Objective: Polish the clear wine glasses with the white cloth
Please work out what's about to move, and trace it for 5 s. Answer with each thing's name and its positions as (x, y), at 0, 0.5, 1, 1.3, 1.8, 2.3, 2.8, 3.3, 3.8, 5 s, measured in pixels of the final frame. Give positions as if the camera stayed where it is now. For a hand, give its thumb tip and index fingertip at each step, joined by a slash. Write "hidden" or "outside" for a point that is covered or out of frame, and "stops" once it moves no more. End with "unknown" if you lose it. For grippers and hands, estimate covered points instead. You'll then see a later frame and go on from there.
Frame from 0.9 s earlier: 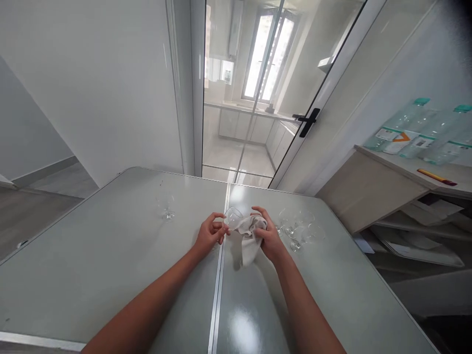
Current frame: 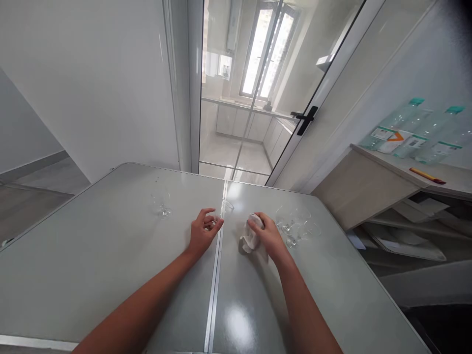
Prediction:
white cloth: (250, 235) (247, 229) (238, 234) (241, 231) (243, 228) (240, 239) (243, 233) (240, 230) stops
clear wine glass: (220, 214) (222, 216) (232, 237) (234, 234) (235, 231) (231, 242) (234, 234) (233, 232) (230, 233) (229, 235)
left hand: (223, 221)/(217, 213) (225, 224)/(218, 214) (231, 245)/(231, 231) (234, 244)/(232, 231) (234, 243)/(232, 229) (231, 237)/(230, 239) (234, 243)/(233, 230) (235, 241)/(230, 231) (231, 243)/(230, 232) (223, 243)/(218, 230)
right hand: (253, 217)/(254, 217) (256, 215)/(265, 224) (242, 233)/(238, 221) (249, 227)/(238, 216) (250, 216)/(242, 212) (249, 234)/(238, 233) (250, 216)/(245, 219) (247, 219)/(241, 222) (244, 218)/(238, 221) (256, 225)/(244, 221)

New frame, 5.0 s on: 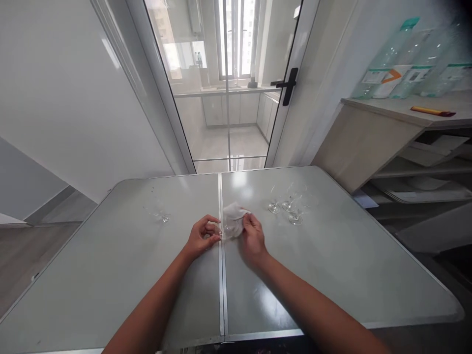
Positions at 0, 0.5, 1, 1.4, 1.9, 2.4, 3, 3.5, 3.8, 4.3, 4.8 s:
white cloth: (233, 219) (229, 212) (223, 218) (219, 222) (229, 228) (237, 228) (231, 214) (240, 240) (228, 236) (223, 247) (220, 246)
clear wine glass: (223, 228) (221, 225) (218, 225) (218, 230) (219, 220) (223, 232) (227, 235) (230, 238) (224, 227) (221, 222) (209, 219)
left hand: (220, 236)/(215, 224) (223, 231)/(210, 234) (218, 227)/(206, 233) (224, 237)/(210, 242) (217, 223)/(206, 234) (223, 237)/(210, 243) (218, 224)/(216, 235) (225, 240)/(214, 247) (220, 227)/(216, 226) (217, 225)/(213, 219) (210, 222)/(206, 209)
right hand: (248, 212)/(238, 210) (235, 227)/(228, 228) unknown

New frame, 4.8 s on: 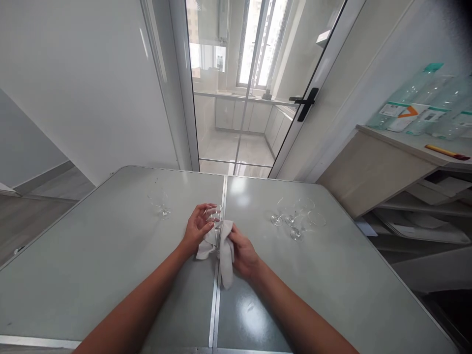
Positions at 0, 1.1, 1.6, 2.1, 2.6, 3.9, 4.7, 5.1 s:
white cloth: (221, 250) (223, 230) (230, 243) (232, 250) (236, 235) (232, 242) (252, 227) (229, 238)
right hand: (227, 227)/(222, 230) (227, 240)/(225, 230) (226, 241)/(229, 232) (226, 240)/(225, 231) (243, 220)/(246, 221) (232, 226)/(233, 229) (247, 230)/(246, 222) (226, 238)/(226, 233)

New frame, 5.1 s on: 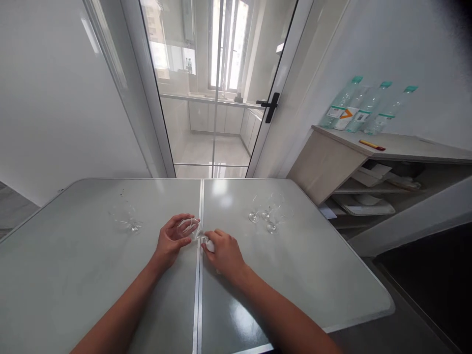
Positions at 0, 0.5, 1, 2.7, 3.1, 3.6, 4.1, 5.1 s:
white cloth: (209, 244) (237, 242) (260, 249) (176, 250) (215, 259) (225, 219) (218, 230) (221, 241)
clear wine glass: (192, 229) (233, 219) (258, 215) (255, 223) stops
clear wine glass: (128, 219) (128, 219) (128, 219) (127, 231) (189, 245) (201, 229) (204, 236) (210, 239)
left hand: (192, 238)/(188, 217) (186, 240)/(193, 214) (189, 237)/(179, 250) unknown
right hand: (205, 245)/(205, 239) (232, 229)/(229, 228) (257, 226)/(256, 227) (149, 219)/(153, 222) (210, 227)/(203, 223) (233, 218)/(228, 215) (221, 239)/(219, 221) (226, 230)/(218, 213)

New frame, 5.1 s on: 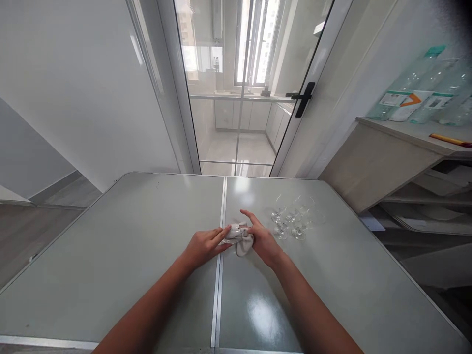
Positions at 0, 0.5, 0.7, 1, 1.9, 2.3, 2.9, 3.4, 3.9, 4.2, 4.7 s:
white cloth: (241, 238) (235, 233) (241, 235) (229, 242) (239, 236) (242, 235) (238, 225) (242, 226) (236, 223) (232, 225) (242, 235)
clear wine glass: (231, 235) (228, 236) (231, 237) (221, 247) (233, 237) (229, 242) (222, 237) (225, 241) (221, 227) (222, 233) (230, 236)
left hand: (228, 245)/(231, 228) (229, 247)/(231, 231) (231, 246)/(231, 228) (226, 246)/(231, 247) (233, 245)/(234, 228) (229, 241)/(239, 236) (221, 240)/(223, 224) (226, 248)/(228, 230) (219, 228)/(217, 224) (231, 242)/(224, 233) (228, 243)/(217, 236)
right hand: (246, 228)/(240, 210) (245, 227)/(235, 218) (247, 220)/(238, 214) (235, 240)/(227, 228) (245, 220)/(239, 215) (241, 235)/(242, 220) (241, 231)/(248, 233) (240, 233)/(242, 224) (241, 232)/(237, 227) (232, 240)/(228, 226) (239, 229)/(234, 219)

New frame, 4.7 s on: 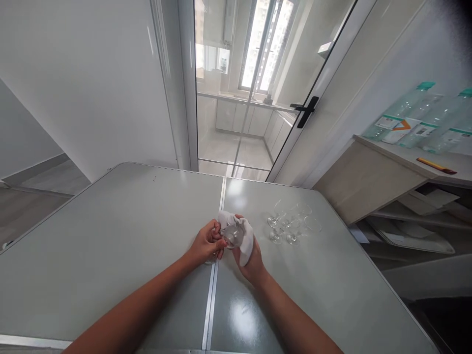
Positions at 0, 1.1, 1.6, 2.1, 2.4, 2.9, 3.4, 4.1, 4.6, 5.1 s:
white cloth: (242, 237) (229, 242) (225, 253) (224, 264) (224, 239) (236, 230) (239, 233) (239, 251) (232, 243) (286, 276)
clear wine glass: (229, 237) (226, 229) (220, 227) (219, 230) (216, 227) (217, 224) (221, 234) (216, 227) (222, 236) (277, 233)
left hand: (227, 243)/(216, 236) (225, 234)/(214, 240) (221, 232)/(219, 217) (213, 236)/(221, 217) (220, 234)/(216, 214) (217, 232)/(211, 212) (227, 251)/(224, 224) (222, 234)/(216, 211) (225, 247)/(224, 214) (216, 243)/(200, 246)
right hand: (241, 231)/(235, 220) (230, 231)/(223, 236) (224, 238)/(221, 244) (223, 248)/(224, 253) (225, 240)/(225, 244) (242, 224)/(237, 225) (237, 230)/(236, 228) (244, 237)/(236, 233) (229, 242)/(225, 244) (285, 244)/(281, 249)

